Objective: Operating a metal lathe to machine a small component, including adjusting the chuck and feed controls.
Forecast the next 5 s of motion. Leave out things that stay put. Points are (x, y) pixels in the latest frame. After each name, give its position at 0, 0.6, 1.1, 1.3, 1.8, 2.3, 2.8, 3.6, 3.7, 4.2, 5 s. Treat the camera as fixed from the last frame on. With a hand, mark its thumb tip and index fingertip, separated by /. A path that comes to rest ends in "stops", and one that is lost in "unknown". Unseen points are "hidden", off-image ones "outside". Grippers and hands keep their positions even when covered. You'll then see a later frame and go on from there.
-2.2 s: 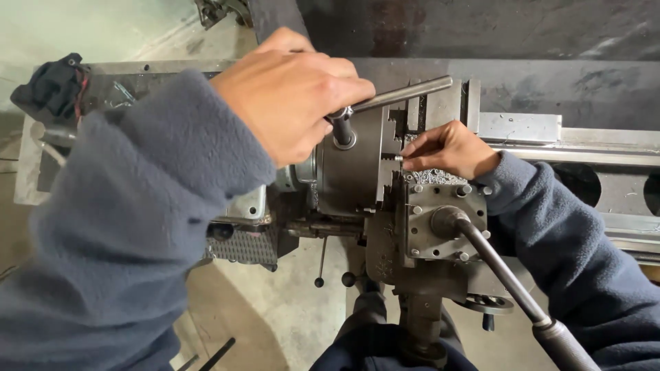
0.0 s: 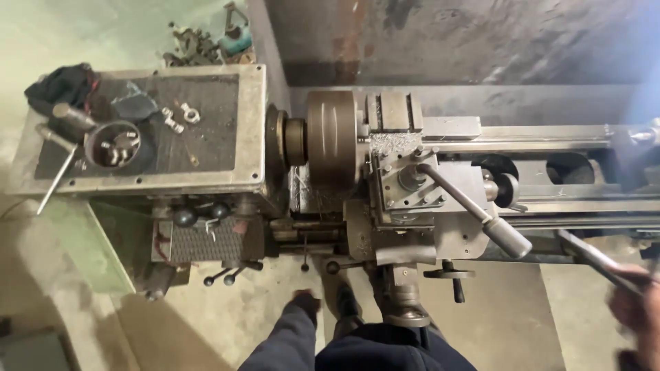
left hand: (330, 286)/(335, 291) (387, 310)/(412, 329) (412, 328)/(410, 337) (411, 338)/(409, 347) (414, 329)/(416, 333) (382, 317)/(383, 322) (409, 326)/(416, 306) (400, 324)/(414, 305) (404, 324)/(414, 305) (417, 325)/(414, 303) (392, 325)/(408, 308)

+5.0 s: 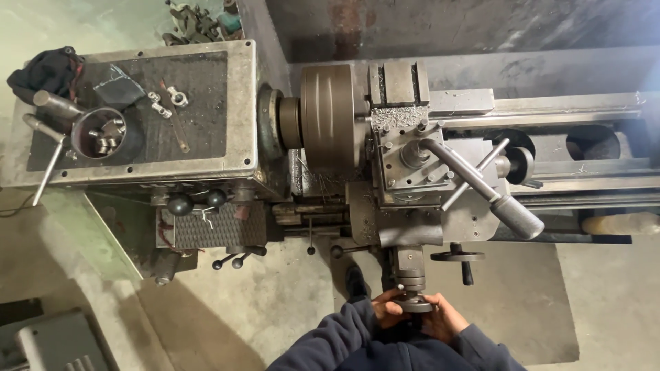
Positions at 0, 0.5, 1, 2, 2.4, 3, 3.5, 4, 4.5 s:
left hand: (397, 310)/(415, 293) (410, 309)/(419, 288) (410, 311)/(415, 290) (417, 307)/(417, 287) (418, 303)/(408, 280) (417, 310)/(395, 282) (407, 304)/(413, 279) (417, 305)/(412, 283) (424, 307)/(403, 277)

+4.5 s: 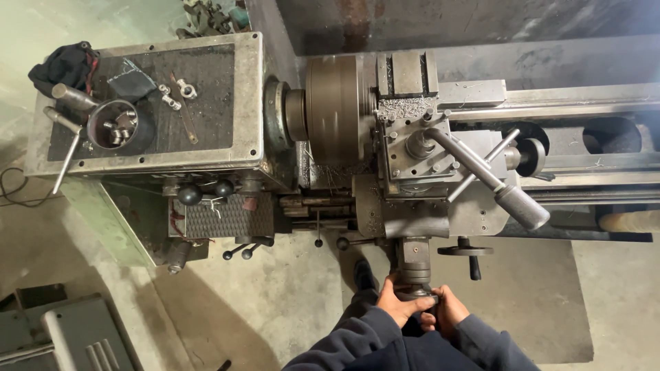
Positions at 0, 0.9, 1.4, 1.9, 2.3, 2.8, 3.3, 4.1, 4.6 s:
T-handle chuck key: (485, 165) (485, 165) (485, 165) (485, 165) (485, 165) (485, 165) (485, 165) (485, 165) (465, 165)
thin ball-knob spindle lever: (319, 242) (319, 242) (319, 242) (319, 242) (319, 242) (319, 242) (319, 242) (314, 240) (304, 254)
left hand: (428, 301)/(408, 272) (418, 307)/(396, 269) (412, 300)/(392, 275) (406, 302)/(386, 275) (369, 286)/(368, 276) (332, 278)/(336, 268) (322, 254)/(326, 250) (326, 248)/(318, 244) (320, 259)/(318, 251)
right hand: (434, 289)/(425, 299) (427, 283)/(420, 302) (417, 276)/(408, 298) (420, 274)/(402, 296) (414, 309)/(403, 312) (419, 301)/(419, 310) (398, 300)/(400, 316) (423, 303)/(427, 316) (485, 205)/(467, 173)

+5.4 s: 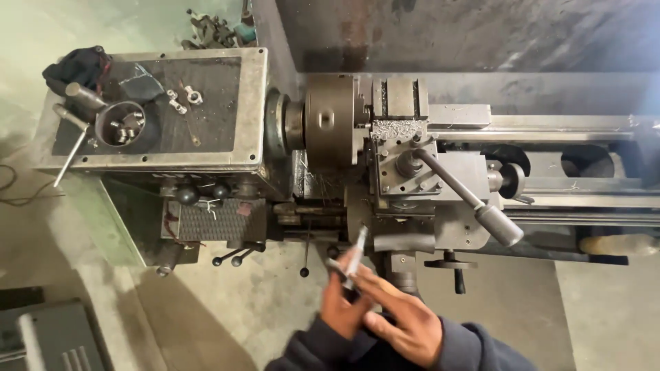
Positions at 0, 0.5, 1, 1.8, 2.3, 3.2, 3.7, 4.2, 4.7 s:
T-handle chuck key: (353, 266) (296, 103) (319, 106) (320, 52) (320, 52) (320, 52) (320, 52) (320, 52) (320, 45)
small metal fitting: hidden hidden (366, 120) (378, 150) (386, 171) hidden hidden hidden hidden
small metal fitting: (181, 109) (181, 109) (181, 109) (181, 109) (181, 109) (258, 143) (304, 163) (390, 110) (361, 123)
left hand: (370, 290)/(357, 255) (311, 106)/(307, 102) (316, 106)/(310, 99) (445, 82)/(425, 45) (369, 197)/(365, 167) (192, 126)/(188, 118) (301, 165)/(298, 145) (327, 82)/(327, 68) (335, 38)/(286, 57)
right hand: (375, 319)/(363, 278) (466, 141)/(456, 135) (360, 99)/(373, 34) (372, 129)/(370, 126) (413, 176)/(406, 163) (340, 215)/(333, 189) (342, 171)/(328, 166) (398, 115)/(393, 109) (373, 132)/(369, 130)

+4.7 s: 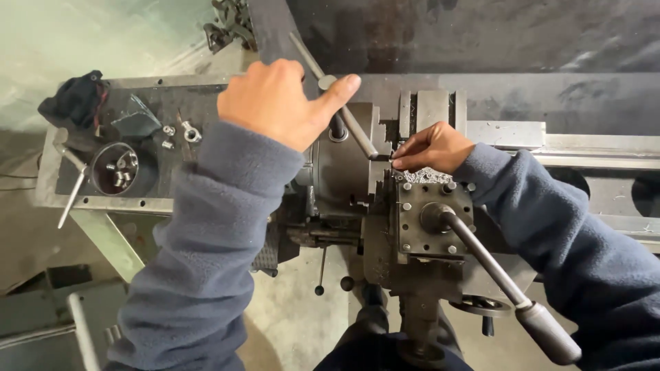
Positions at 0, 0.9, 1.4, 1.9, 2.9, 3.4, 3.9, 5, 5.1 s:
T-handle chuck key: (331, 95) (327, 101) (340, 104) (326, 108) (344, 106) (335, 192) (333, 195) (324, 190) (313, 183)
small metal fitting: (385, 158) (387, 164) (392, 169) (392, 170) (394, 166) (393, 178) (383, 184) (379, 174) (378, 174)
left hand: (352, 84)/(290, 101) (320, 117)/(325, 95) (344, 107)/(336, 103) (334, 135)/(344, 108) (355, 105)/(339, 112) (345, 194)/(348, 193) (294, 197)/(285, 180) (308, 185)/(317, 167) (298, 193)/(299, 179)
right hand: (398, 165)/(395, 159) (403, 168)/(398, 161) (402, 173)/(400, 162) (403, 172)/(402, 166) (403, 174)/(401, 170) (399, 182)/(400, 178) (390, 188)/(393, 184) (393, 172)/(389, 174) (402, 163)/(389, 170)

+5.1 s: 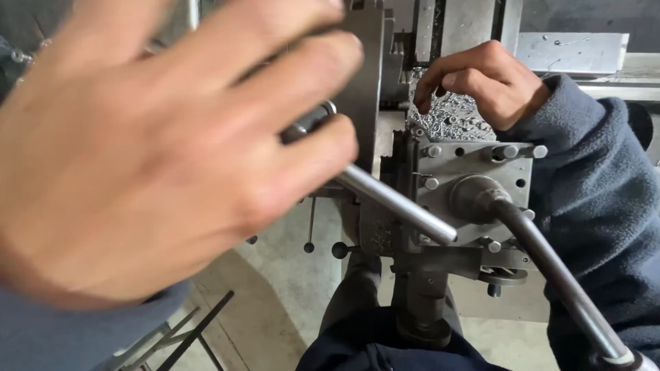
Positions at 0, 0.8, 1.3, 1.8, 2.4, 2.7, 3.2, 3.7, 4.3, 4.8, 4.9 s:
T-handle chuck key: (299, 146) (360, 131) (355, 141) (369, 120) outside outside (548, 170) (551, 175) stops
small metal fitting: (404, 106) (432, 103) (429, 107) stops
cross-slide handwheel: (424, 330) (424, 330) (424, 330) (424, 330) (424, 330) (424, 330) (416, 327) (416, 322) (423, 323) (425, 344) (425, 345)
thin ball-knob spindle lever: (308, 246) (308, 246) (308, 246) (308, 246) (317, 225) (314, 207) (314, 212) stops
left hand: (267, 171)/(268, 141) (298, 200)/(289, 126) (422, 180)/(398, 124) (369, 219)/(341, 212) (326, 226)/(307, 212) (323, 207)/(316, 204) (385, 283)/(403, 276) (449, 305)/(442, 317) (448, 302)/(432, 315) (421, 322)/(417, 312) (407, 319)/(405, 306)
right hand: (450, 89)/(422, 98) (452, 105)/(439, 103) (471, 91)/(447, 95) (432, 161)/outside outside unknown

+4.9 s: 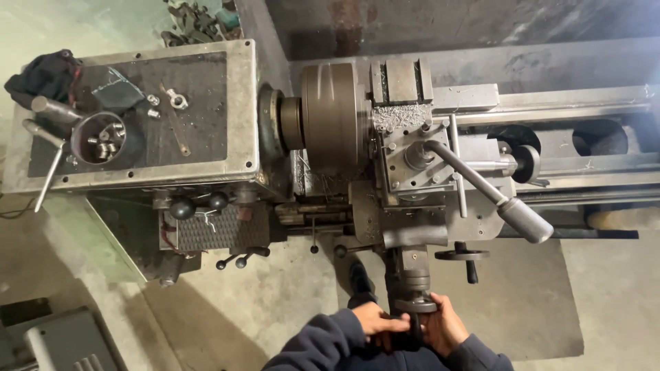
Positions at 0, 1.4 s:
left hand: (409, 325)/(407, 324) (409, 309)/(420, 289)
right hand: (433, 293)/(405, 303) (425, 310)/(422, 310)

